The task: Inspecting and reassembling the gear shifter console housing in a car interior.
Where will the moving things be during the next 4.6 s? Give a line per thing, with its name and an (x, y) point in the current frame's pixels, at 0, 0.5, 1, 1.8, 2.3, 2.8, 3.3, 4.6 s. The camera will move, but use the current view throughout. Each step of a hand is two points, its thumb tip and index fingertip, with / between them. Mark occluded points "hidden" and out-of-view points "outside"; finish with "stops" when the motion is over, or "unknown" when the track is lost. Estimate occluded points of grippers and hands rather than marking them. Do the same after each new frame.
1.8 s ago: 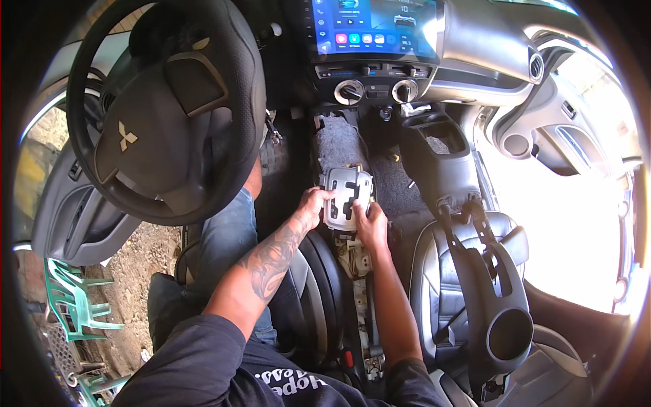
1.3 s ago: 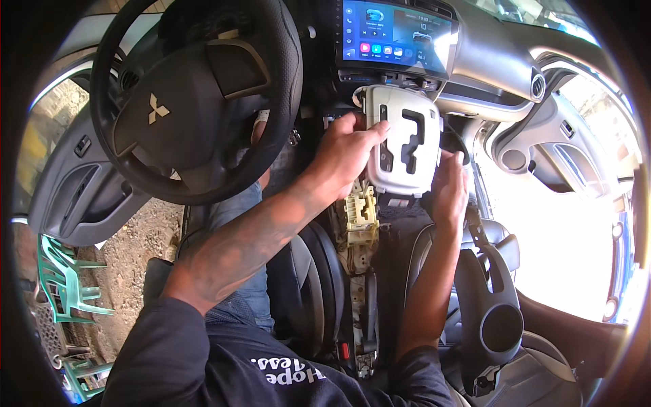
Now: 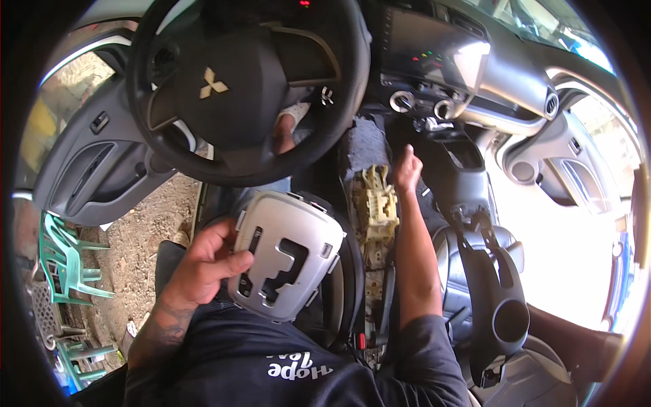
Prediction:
silver gear shifter cover panel: (285, 256) (266, 244) (210, 244) (186, 253) (180, 252) (174, 256) (180, 263) (179, 256)
black curved plastic slider strip: hidden hidden (208, 221) (179, 224) (173, 231) (165, 237) (175, 244) (174, 243)
left hand: (249, 257)/(254, 228) (227, 231)/(258, 222) (217, 230)/(251, 237) (212, 232)/(237, 238) (190, 238)/(223, 242) (208, 245)/(226, 245) (196, 245)/(224, 248) (202, 236)/(222, 241)
right hand: (410, 147)/(404, 167) (389, 143)/(383, 165) (390, 143)/(384, 165) unknown

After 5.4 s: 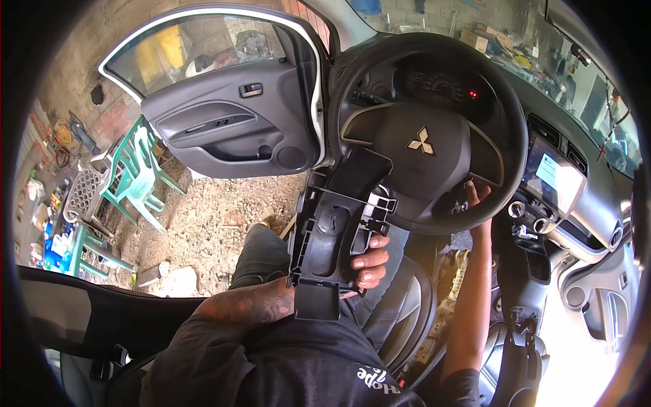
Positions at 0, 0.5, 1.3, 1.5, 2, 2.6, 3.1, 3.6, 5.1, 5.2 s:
silver gear shifter cover panel: (336, 234) (338, 236) (327, 238) (321, 242) (309, 242) (358, 212) (383, 206) (358, 202) (355, 252) (356, 243)
black curved plastic slider strip: (334, 217) (335, 221) (326, 217) (319, 224) (310, 222) (406, 144) hidden hidden (418, 210) (410, 193)
left hand: (345, 228)/(375, 244) (349, 236)/(374, 247) (332, 227)/(365, 240) (330, 223)/(370, 239) (322, 213)/(347, 228) (321, 179)/(357, 183) (350, 206)/(353, 181) (333, 182)/(342, 175) (325, 271)/(328, 221) (325, 266)/(325, 220)
right hand: (469, 183)/(472, 178) (489, 215)/(493, 208) (324, 335)/(337, 311) (330, 327)/(324, 313) (342, 325)/(339, 315) (355, 290)/(365, 282) (384, 279)/(379, 257) (364, 277)/(369, 249) (446, 236)/(400, 218) (431, 205)/(391, 199)

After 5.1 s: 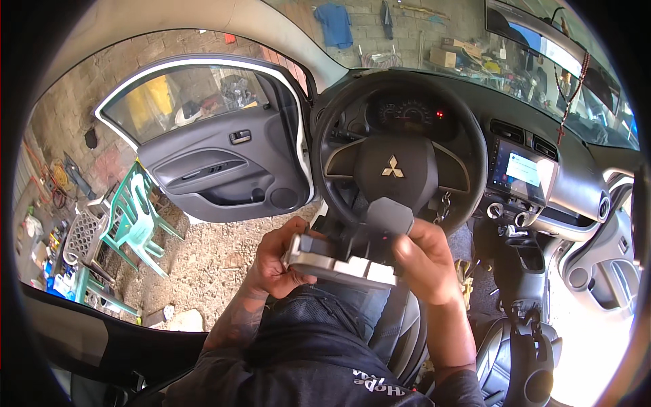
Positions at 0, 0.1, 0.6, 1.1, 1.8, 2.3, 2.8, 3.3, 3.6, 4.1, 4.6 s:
silver gear shifter cover panel: (341, 263) (341, 256) (354, 256) (355, 236) (348, 237) (349, 239) (363, 239) (353, 227) (353, 228) (336, 262) (341, 269)
black curved plastic slider strip: (387, 222) (379, 210) (396, 195) (379, 175) (353, 240) (358, 235) (371, 241) (361, 231) (361, 232) (369, 225) (384, 213)
left hand: (320, 283)/(318, 243) (319, 279)/(316, 243) (332, 273)/(331, 241) (332, 227)/(339, 210) (324, 218)/(335, 216) (324, 216)/(332, 226) (341, 227)/(343, 227) (328, 220)/(336, 209) (329, 226)/(331, 211) (330, 286)/(314, 246) (333, 286)/(316, 259)
right hand: (406, 236)/(372, 230) (393, 215)/(364, 217) (412, 168)/(394, 175) (392, 162)/(372, 167) (395, 182)/(371, 183) (390, 191)/(372, 192) (397, 181)/(378, 191) (406, 189)/(368, 186) (407, 184)/(372, 181) (384, 228)/(356, 224) (414, 190)/(380, 198)

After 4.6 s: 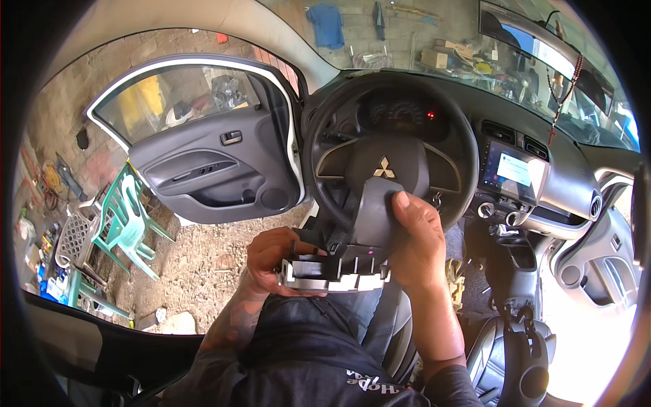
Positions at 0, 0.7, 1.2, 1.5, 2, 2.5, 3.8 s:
silver gear shifter cover panel: (334, 270) (287, 263) (231, 249) (223, 252) (206, 250) (264, 261) (278, 270)
black curved plastic slider strip: (376, 214) (395, 210) (419, 255) (416, 266) (281, 345) (335, 280) (349, 266)
left hand: (326, 286)/(309, 259) (268, 253)/(276, 222) (230, 222)/(248, 253) (224, 238)/(248, 228) (225, 231)/(240, 222) (223, 236)/(263, 217) (252, 247)/(285, 216)
right hand: (405, 190)/(372, 198) (448, 156)/(415, 150) (424, 193)/(417, 202) (425, 190)/(415, 219) (332, 361)/(301, 326) (382, 286)/(351, 257) (357, 256)/(337, 245)

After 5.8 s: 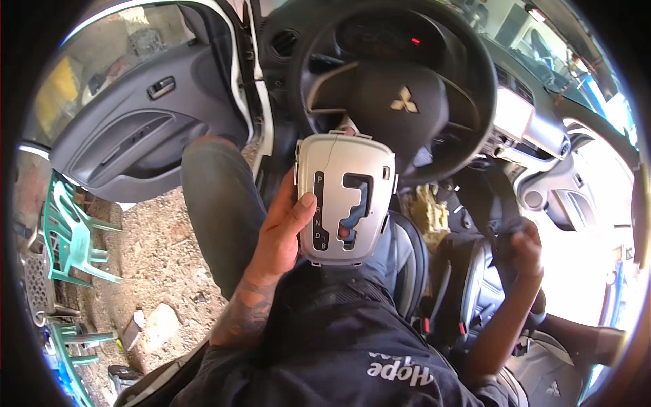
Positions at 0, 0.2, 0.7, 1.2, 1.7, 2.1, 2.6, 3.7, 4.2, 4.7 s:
silver gear shifter cover panel: (344, 199) (390, 222) (391, 264) (384, 253) (380, 245) (379, 246) (374, 252) (340, 243) (347, 247) (353, 245)
black curved plastic slider strip: (503, 229) (512, 250) (504, 237) (500, 253) (515, 297) (480, 320) (441, 329) (422, 311) (412, 323) (415, 335)
left hand: (314, 192)/(327, 160) (344, 220)/(362, 181) (358, 298)/(366, 247) (362, 268)/(384, 213) (365, 273)/(376, 269) (360, 274)/(385, 281) (357, 299)/(364, 308) (330, 287)/(337, 306) (331, 283)/(342, 303) (340, 283)/(346, 297)
right hand: (506, 245)/(494, 234) (532, 237)/(526, 217) (531, 243)/(526, 224) (528, 258)/(516, 227) (538, 292)/(510, 296) (485, 325)/(470, 321) (446, 322)/(432, 313) (424, 303)/(425, 295) (414, 304)/(414, 298) (402, 310)/(400, 302)

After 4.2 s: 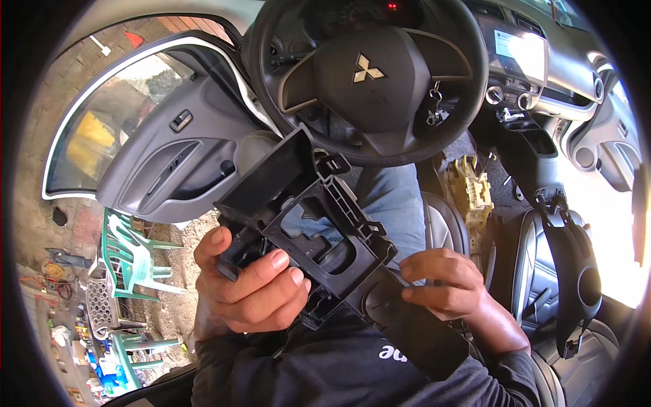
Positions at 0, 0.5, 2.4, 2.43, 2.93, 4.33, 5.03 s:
silver gear shifter cover panel: (310, 239) (318, 236) (288, 224) (287, 223) (321, 269) (335, 283) (357, 215)
black curved plastic slider strip: (407, 321) (411, 335) (340, 343) (341, 343) (367, 360) (385, 378) hidden
left hand: (301, 277)/(304, 296) (310, 276)/(311, 291) (273, 256)/(270, 265) (270, 254)/(267, 261) (299, 287)/(298, 302) (314, 319)/(315, 325) (340, 192)/(332, 163)
right hand: (412, 297)/(406, 291) (401, 304)/(386, 295) (368, 314)/(348, 306) (364, 315)/(342, 308) (398, 331)/(370, 319) (432, 374)/(406, 362) (468, 154)/(416, 153)

